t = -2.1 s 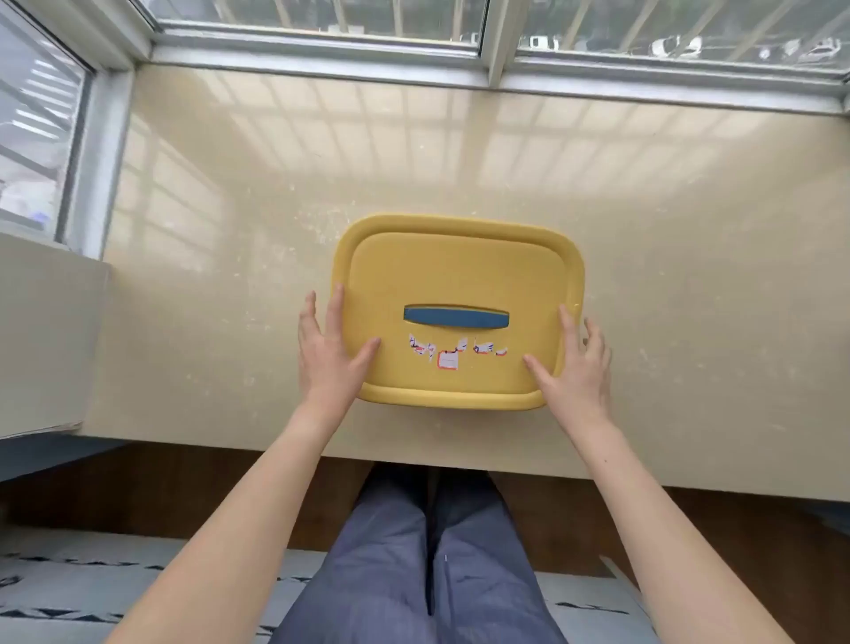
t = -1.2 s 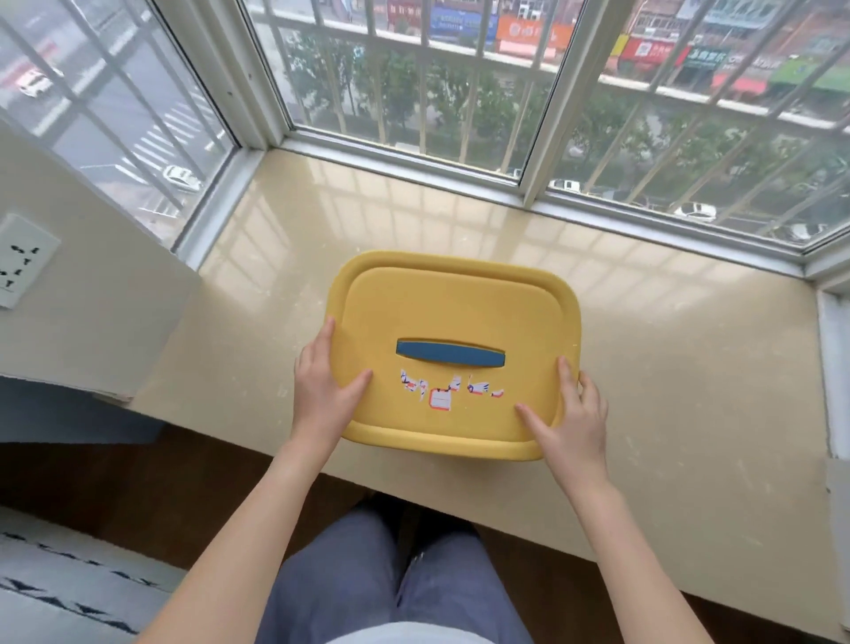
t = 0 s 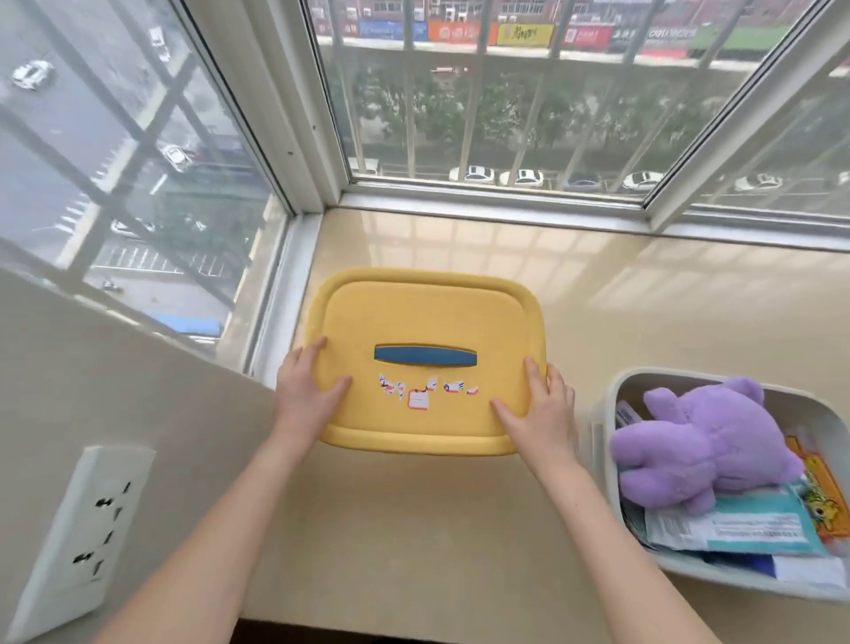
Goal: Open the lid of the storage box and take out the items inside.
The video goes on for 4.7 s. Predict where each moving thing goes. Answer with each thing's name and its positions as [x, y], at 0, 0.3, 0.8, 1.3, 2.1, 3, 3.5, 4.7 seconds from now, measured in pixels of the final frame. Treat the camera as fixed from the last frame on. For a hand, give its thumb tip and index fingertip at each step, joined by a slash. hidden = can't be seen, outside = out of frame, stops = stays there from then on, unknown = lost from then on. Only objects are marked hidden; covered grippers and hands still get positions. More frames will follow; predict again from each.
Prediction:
purple plush toy: [704, 442] [704, 442] [704, 442] [704, 442] [704, 442] [706, 434] [698, 424] [651, 460]
white and teal wipes pack: [737, 523] [737, 523] [737, 523] [737, 523] [737, 523] [737, 523] [712, 510] [719, 462]
left hand: [347, 380]/[323, 340] [376, 374]/[352, 340] [379, 374]/[358, 345] [431, 392]/[422, 349] outside/[763, 584] [701, 494]/[693, 416] [707, 477]/[661, 417] [674, 535]/[610, 472]
right hand: [495, 398]/[533, 357] [490, 386]/[520, 353] [491, 389]/[519, 358] [545, 393]/[558, 358] outside [799, 531]/[804, 466] [781, 542]/[790, 475] [765, 519]/[751, 461]

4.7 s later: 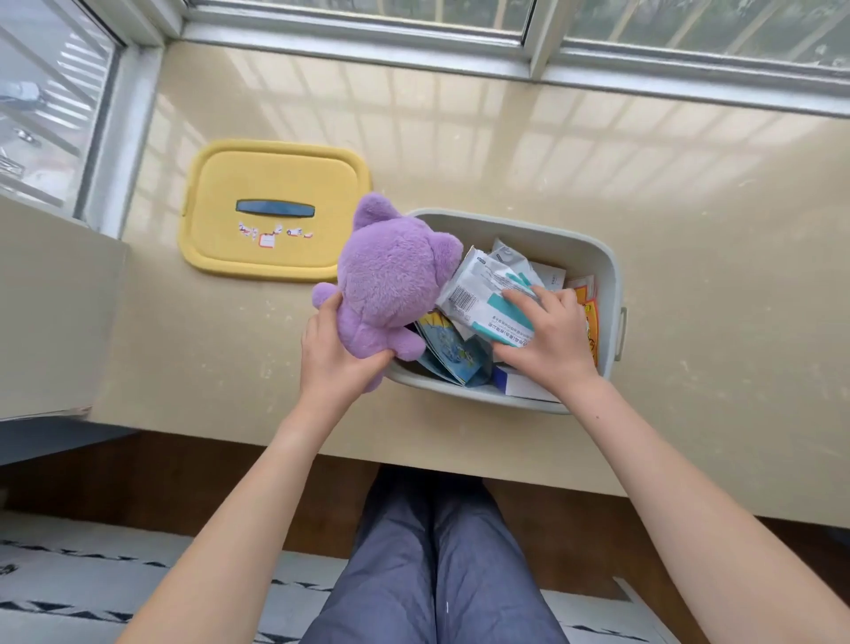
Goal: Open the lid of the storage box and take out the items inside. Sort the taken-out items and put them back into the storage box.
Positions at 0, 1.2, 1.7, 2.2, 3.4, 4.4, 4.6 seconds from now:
purple plush toy: [386, 285] [672, 262] [717, 166] [667, 178] [673, 184] stops
white and teal wipes pack: [491, 303] [788, 327] [775, 266] [718, 273] [728, 330] [715, 336] [715, 336]
left hand: [391, 347]/[349, 295] [672, 328]/[615, 262] [727, 203]/[677, 168] [681, 214]/[633, 190] [733, 307]/[705, 284] [437, 354]/[419, 317] [445, 332]/[431, 304]
right hand: [496, 343]/[508, 297] [787, 356]/outside [785, 274]/[829, 252] [725, 280]/[753, 264] [785, 327]/[793, 310] [514, 350]/[554, 290] [500, 327]/[540, 270]

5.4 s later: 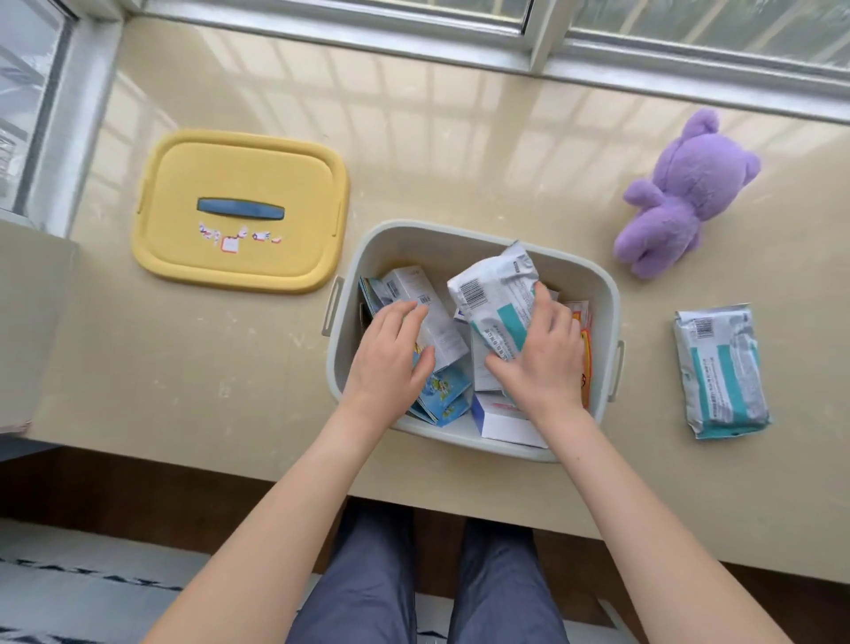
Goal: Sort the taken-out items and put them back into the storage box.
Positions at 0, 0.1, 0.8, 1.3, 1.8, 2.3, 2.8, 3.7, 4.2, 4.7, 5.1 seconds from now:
white and teal wipes pack: [502, 303] [523, 301] [537, 306] [558, 315] [770, 397] [763, 379] [698, 363] [705, 367] [715, 368] [731, 374] [731, 374]
slim white box with barcode: [428, 313] [428, 313] [441, 318] [451, 319] [635, 371] [725, 401] [645, 378] stops
left hand: [426, 343]/[417, 311] [436, 338]/[425, 303] [451, 334]/[416, 287] [452, 337]/[430, 292] [626, 394]/[607, 332] [722, 419]/[700, 372] [637, 391]/[629, 355] [631, 386]/[616, 358] [673, 397]/[657, 363] [636, 417]/[614, 375] [458, 350]/[440, 312]
right hand: [493, 357]/[540, 289] [507, 350]/[564, 284] [512, 341]/[575, 282] [531, 346]/[607, 285] [758, 427]/outside [779, 404]/outside [719, 381]/[778, 342] [716, 379]/[788, 356] [789, 387]/[819, 363] [703, 411]/[709, 372] [567, 359]/[581, 319]

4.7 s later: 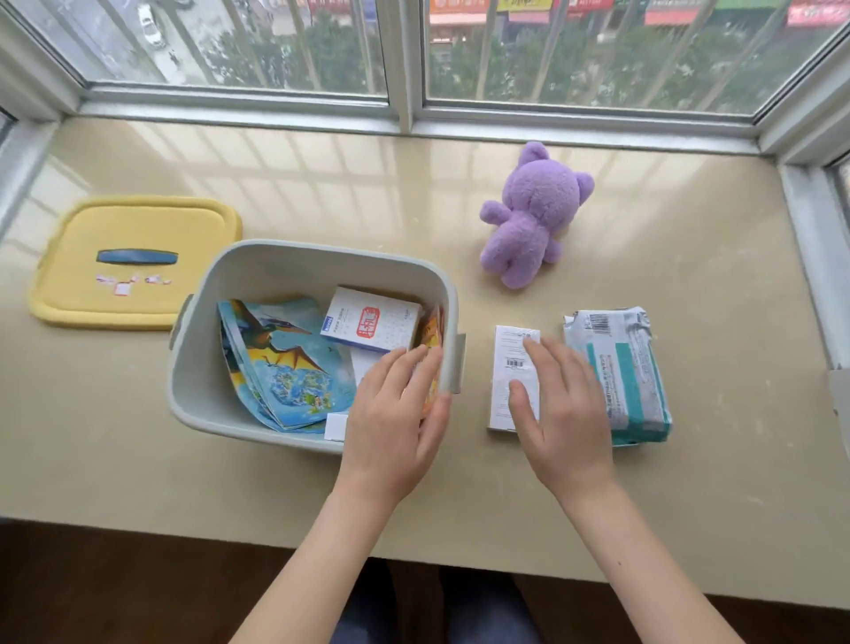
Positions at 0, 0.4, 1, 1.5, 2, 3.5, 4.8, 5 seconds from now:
stack of blue dinosaur booklets: [286, 365] [286, 365] [286, 365] [274, 364] [283, 362] [199, 471] outside outside
white and blue box with red stamp: [372, 320] [372, 320] [365, 321] [360, 330] [362, 333] [556, 370] outside [37, 436]
left hand: [440, 383]/[433, 352] [284, 343]/[279, 314] [269, 352]/[253, 311] [262, 370]/[229, 332] [265, 361]/[254, 316] [148, 461]/[105, 363] outside outside
right hand: [521, 379]/[531, 343] [388, 342]/[402, 304] [355, 349]/[379, 296] [351, 359]/[376, 302] [351, 365]/[379, 309] [526, 450]/[615, 346] outside/[18, 410] outside/[70, 412]

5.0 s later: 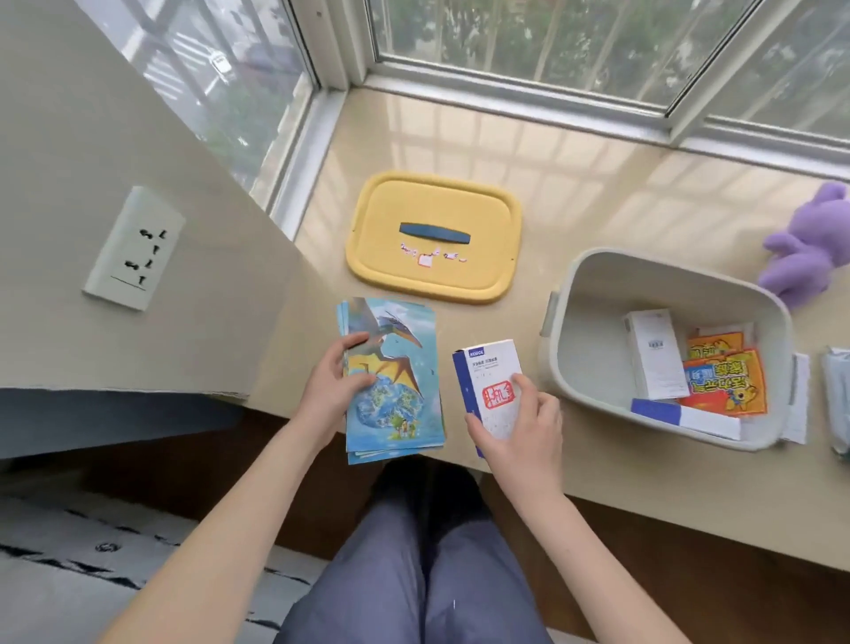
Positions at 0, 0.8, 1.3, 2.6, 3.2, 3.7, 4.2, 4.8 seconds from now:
white and blue box with red stamp: [491, 390] [479, 378] stops
left hand: [374, 378]/[372, 340] [380, 369]/[379, 335] [382, 371]/[373, 342] [425, 428]/[447, 380] [706, 488]/[686, 439] [742, 431]/[709, 392] [683, 354]/[663, 313] [683, 354]/[669, 311]
right hand: [468, 416]/[516, 376] [454, 389]/[499, 376] [458, 386]/[500, 373] [537, 485]/[578, 441] outside outside [768, 375]/[781, 350] [752, 372]/[773, 344]

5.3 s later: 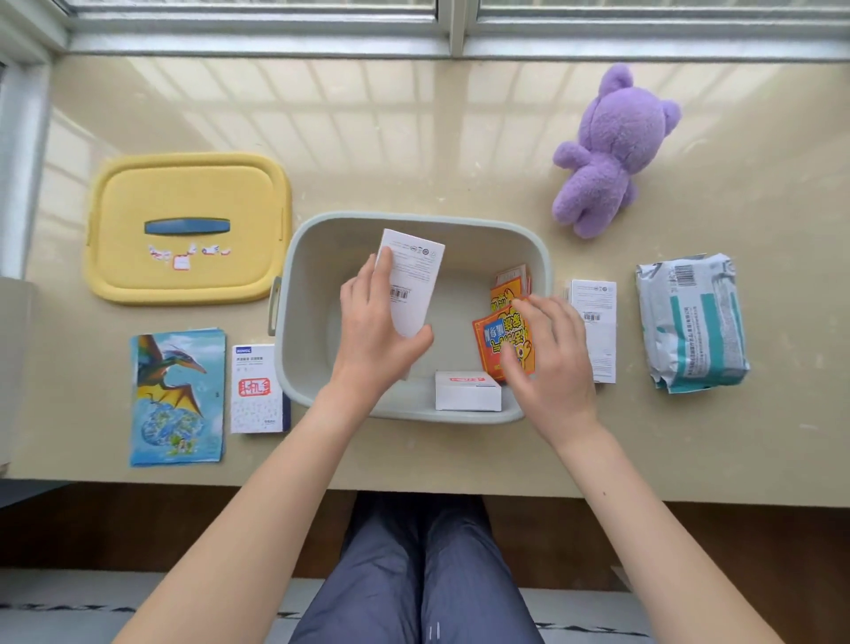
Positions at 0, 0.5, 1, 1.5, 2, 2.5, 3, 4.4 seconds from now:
slim white box with barcode: [405, 292] [351, 354] [355, 348] [332, 331] [270, 399] [339, 420] [642, 455] [600, 320]
white and blue box with red stamp: [467, 392] [463, 386] [462, 357] [486, 317] [513, 440] [613, 486] [817, 478] [712, 366]
left hand: [422, 325]/[384, 252] [377, 379]/[326, 311] [377, 372]/[330, 303] [361, 364]/[295, 268] [306, 473]/[222, 308] [372, 495]/[308, 343] [721, 522]/[627, 394] [637, 331]/[588, 283]
right hand: [511, 339]/[519, 304] [455, 391]/[454, 375] [468, 357]/[455, 329] [502, 302]/[502, 274] [572, 447]/[576, 414] [676, 525]/[694, 492] outside [783, 334]/[778, 318]

